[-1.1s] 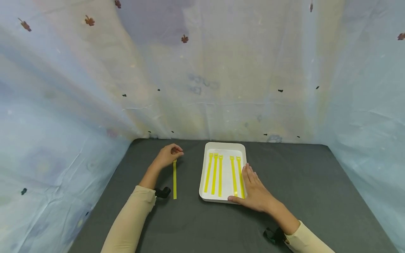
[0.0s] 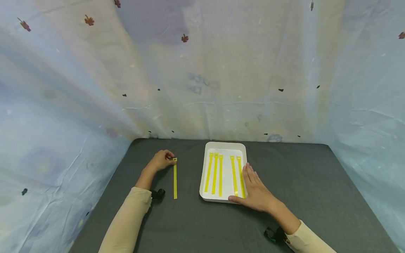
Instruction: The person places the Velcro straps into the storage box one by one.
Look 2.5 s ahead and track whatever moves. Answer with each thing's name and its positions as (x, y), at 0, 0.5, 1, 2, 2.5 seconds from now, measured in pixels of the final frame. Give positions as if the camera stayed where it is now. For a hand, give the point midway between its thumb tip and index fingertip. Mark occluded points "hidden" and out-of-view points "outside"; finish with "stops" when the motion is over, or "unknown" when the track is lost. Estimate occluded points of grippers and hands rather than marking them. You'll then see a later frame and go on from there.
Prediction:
left hand: (172, 160) (172, 162) (172, 162) (176, 159) (180, 158)

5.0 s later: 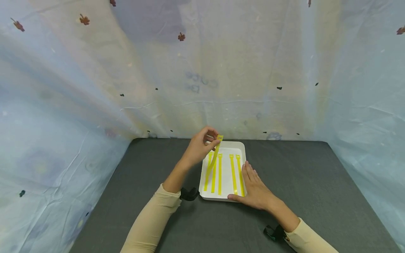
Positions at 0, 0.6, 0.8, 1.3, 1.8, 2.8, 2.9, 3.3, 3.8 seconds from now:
yellow Velcro strap: (215, 159) (226, 167) (228, 169) (226, 167) (225, 168) (226, 171) stops
left hand: (217, 139) (229, 147) (229, 148) (225, 145) (223, 147) (224, 151) stops

